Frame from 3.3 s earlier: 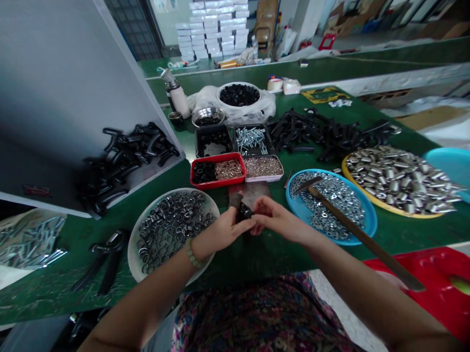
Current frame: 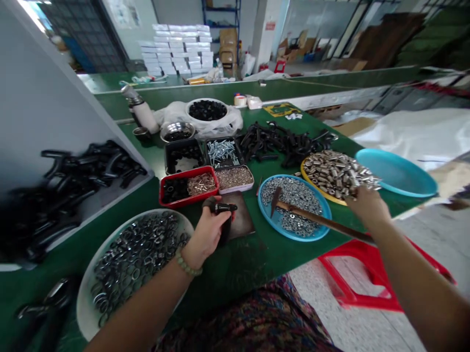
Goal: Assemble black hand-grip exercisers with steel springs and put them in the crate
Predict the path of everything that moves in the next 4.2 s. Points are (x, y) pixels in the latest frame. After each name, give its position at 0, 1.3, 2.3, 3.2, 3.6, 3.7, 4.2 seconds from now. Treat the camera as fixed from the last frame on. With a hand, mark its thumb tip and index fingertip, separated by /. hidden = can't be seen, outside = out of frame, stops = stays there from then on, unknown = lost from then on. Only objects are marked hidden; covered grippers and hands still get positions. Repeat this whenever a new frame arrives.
black plastic grip handle: (224, 214) (219, 217) (216, 222) (217, 201) (208, 214) (212, 223) (218, 246)
black plastic grip handle: hidden hidden hidden (251, 148) (267, 161) (255, 182) (241, 242)
coiled steel spring: (353, 192) (229, 210) (225, 212) (210, 187) (201, 188) (205, 193) (217, 211)
left hand: (232, 212)/(218, 200) (229, 221)/(218, 198) (224, 218)/(228, 215) (217, 192)/(219, 191) (206, 188)/(205, 198) (209, 194)/(207, 206) (218, 216)/(216, 226)
right hand: (348, 195)/(352, 190) (228, 213)/(230, 210) (231, 212)/(225, 213) (251, 157)/(246, 156) (258, 167)/(260, 164) (249, 179)/(251, 174) (228, 199)/(231, 216)

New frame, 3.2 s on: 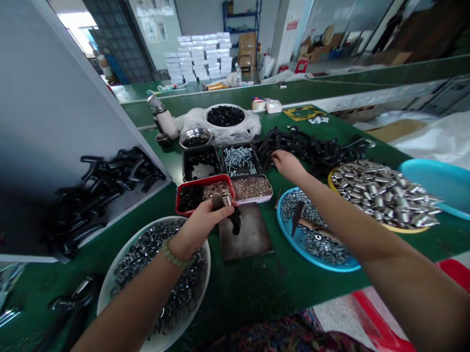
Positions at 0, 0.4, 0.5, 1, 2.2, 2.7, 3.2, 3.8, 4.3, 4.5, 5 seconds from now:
black plastic grip handle: (234, 217) (224, 231) (228, 241) (234, 269) (231, 273) (227, 225) (227, 225) (237, 230) (238, 230) (236, 233) (232, 234)
black plastic grip handle: (273, 159) (291, 174) (278, 201) (265, 281) (248, 276) (226, 251) (226, 251) (226, 251) (243, 253) (241, 251) (239, 247)
coiled steel spring: (227, 201) (218, 202) (222, 207) (234, 227) (231, 235) (250, 235) (250, 235) (252, 232) stops
hammer with wooden handle: (330, 238) (330, 238) (330, 238) (330, 238) (330, 238) (330, 238) (330, 238) (330, 238) (327, 246) (302, 258) (272, 251)
left hand: (235, 208)/(237, 206) (223, 204)/(222, 213) (227, 210)/(223, 222) (236, 236)/(232, 245) (233, 243)/(228, 242) (223, 210)/(223, 211) (215, 184)/(217, 185) (236, 227)/(240, 217) (241, 240)/(242, 230) (237, 247)/(241, 229) (236, 244)/(233, 217)
right hand: (272, 168)/(266, 166) (279, 179)/(282, 175) (269, 194)/(272, 187) (247, 219)/(250, 237) (239, 214)/(235, 229) (220, 188)/(220, 189) (261, 226)/(257, 228) (268, 231)/(259, 219) (306, 230)/(301, 220) (286, 237)/(276, 227) (258, 235)/(249, 224)

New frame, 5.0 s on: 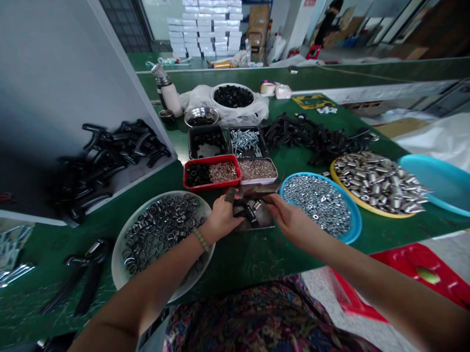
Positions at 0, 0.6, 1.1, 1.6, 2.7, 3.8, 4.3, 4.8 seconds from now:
black plastic grip handle: (237, 209) (246, 199) (241, 216) (241, 216) (248, 207) (246, 210) (244, 207) (241, 217)
black plastic grip handle: (247, 218) (258, 215) (257, 222) stops
coiled steel spring: (256, 206) (259, 190) (251, 199) stops
hammer with wooden handle: (288, 213) (335, 212) (339, 213) (344, 213) (344, 213) (312, 218) (291, 211) (301, 227)
left hand: (241, 217)/(240, 193) (247, 208)/(248, 213) (254, 164)/(251, 167) (253, 168)/(252, 168) (250, 206)/(246, 208) (247, 218)/(250, 208) (247, 218)/(250, 209) (244, 188)/(239, 184)
right hand: (266, 207)/(257, 199) (289, 183)/(287, 177) (260, 167)/(259, 167) (260, 177)/(257, 177) (276, 199)/(269, 191) (302, 213)/(294, 201) (285, 209)/(278, 195) (286, 221)/(276, 203)

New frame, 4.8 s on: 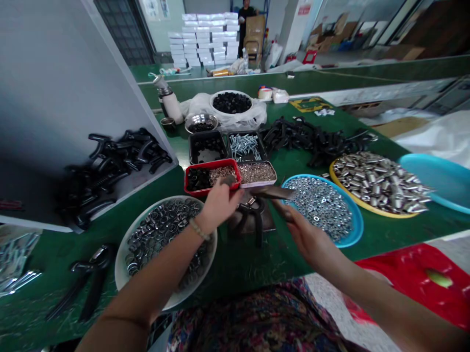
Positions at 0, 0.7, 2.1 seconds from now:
hammer with wooden handle: (297, 227) (315, 224) (289, 225)
left hand: (243, 190)/(238, 187) (254, 170)/(253, 171) (238, 234)/(243, 226)
right hand: (284, 222)/(274, 205) (302, 216)/(295, 203) (282, 228)/(274, 208)

